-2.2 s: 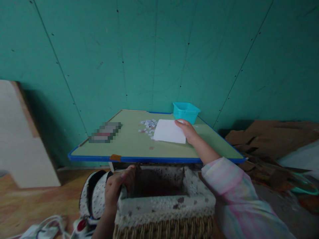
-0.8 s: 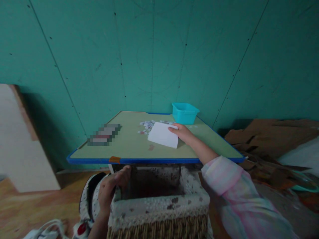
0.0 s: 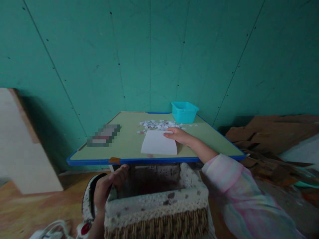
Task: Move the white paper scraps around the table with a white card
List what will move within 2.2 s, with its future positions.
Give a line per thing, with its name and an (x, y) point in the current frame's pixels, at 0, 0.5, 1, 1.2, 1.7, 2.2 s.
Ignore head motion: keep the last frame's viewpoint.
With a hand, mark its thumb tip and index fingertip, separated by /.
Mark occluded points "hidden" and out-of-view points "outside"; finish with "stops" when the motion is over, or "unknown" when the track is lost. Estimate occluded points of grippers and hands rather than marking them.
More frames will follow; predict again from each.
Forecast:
fabric-lined wicker basket: (156, 198) (157, 198) (158, 197) (159, 196) (159, 192) (163, 194)
left hand: (116, 176)/(118, 192) (114, 174)/(117, 190) (116, 173)/(120, 191) (116, 171)/(120, 188) stops

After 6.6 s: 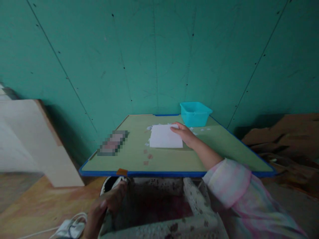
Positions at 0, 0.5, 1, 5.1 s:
white card: (166, 137) (165, 142) (162, 147) (157, 142)
fabric-lined wicker basket: hidden (158, 217) hidden (152, 224)
right hand: (169, 128)/(170, 128) (167, 134)/(167, 132) (165, 141)/(167, 137) (161, 134)/(160, 131)

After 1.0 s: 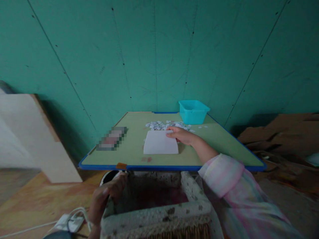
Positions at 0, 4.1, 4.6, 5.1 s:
white card: (160, 143) (156, 138) (144, 149) (165, 163)
fabric-lined wicker basket: hidden (150, 212) (147, 202) hidden
right hand: (164, 137)/(166, 134) (160, 131)/(158, 128) (157, 146)/(151, 148) (184, 158)/(170, 163)

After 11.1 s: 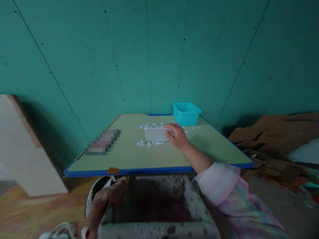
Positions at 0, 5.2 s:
white card: (157, 135) (161, 129)
fabric-lined wicker basket: (157, 212) (148, 197)
left hand: (109, 197)/(115, 211) (105, 182)/(113, 198)
right hand: (166, 132)/(161, 130) (169, 124)/(169, 123)

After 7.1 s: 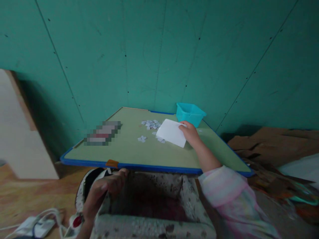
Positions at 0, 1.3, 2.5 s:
white card: (172, 133) (162, 137) (166, 133)
right hand: (179, 126)/(177, 125) (170, 130)/(168, 129) (173, 128)/(171, 126)

